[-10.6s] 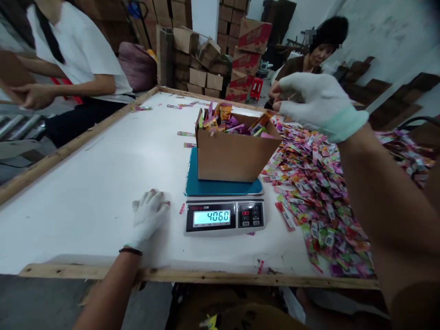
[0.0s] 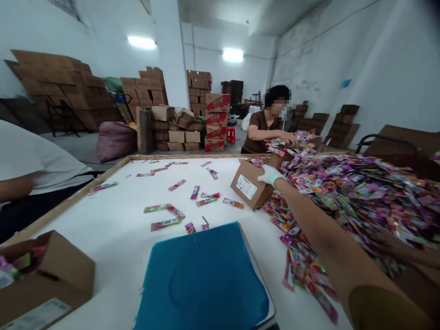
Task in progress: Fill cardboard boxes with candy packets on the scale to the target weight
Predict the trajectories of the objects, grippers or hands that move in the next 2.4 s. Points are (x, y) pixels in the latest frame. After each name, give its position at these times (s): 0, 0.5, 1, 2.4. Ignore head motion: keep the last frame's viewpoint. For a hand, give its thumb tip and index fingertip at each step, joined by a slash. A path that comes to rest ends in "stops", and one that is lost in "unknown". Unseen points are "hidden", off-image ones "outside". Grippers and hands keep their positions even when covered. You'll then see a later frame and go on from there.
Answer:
open cardboard box of candy: (253, 183) (252, 177) (209, 243) (199, 240)
right hand: (253, 171)/(256, 167) (268, 188)/(267, 184) (241, 317)/(230, 297) (319, 209)/(319, 210)

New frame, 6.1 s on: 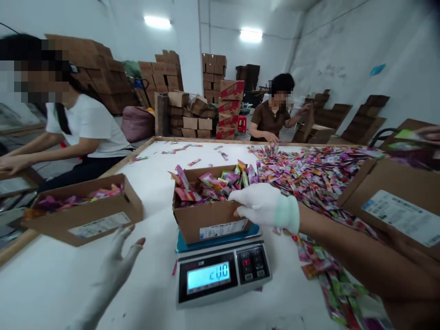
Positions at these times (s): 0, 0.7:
open cardboard box of candy: (213, 206) (224, 200)
left hand: (138, 243)/(134, 229) (148, 260)/(147, 253)
right hand: (234, 215)/(236, 213) (237, 174)/(244, 158)

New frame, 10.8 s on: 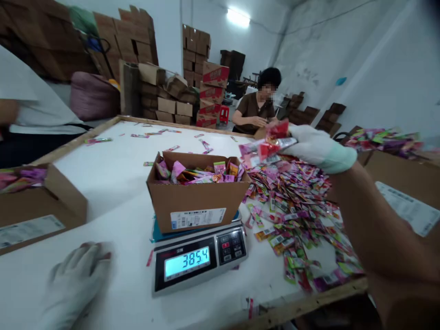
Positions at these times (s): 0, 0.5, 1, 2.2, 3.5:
handful of candy packets: (268, 145) (277, 126) (290, 167) hidden hidden
left hand: (100, 259)/(99, 248) (101, 258)/(101, 250) (103, 257)/(100, 250) (99, 249)/(94, 242) (134, 183)/(130, 161)
right hand: (268, 152)/(270, 149) (268, 135)/(270, 137) (282, 176)/(295, 175) (264, 232)/(263, 227) (260, 192)/(258, 184)

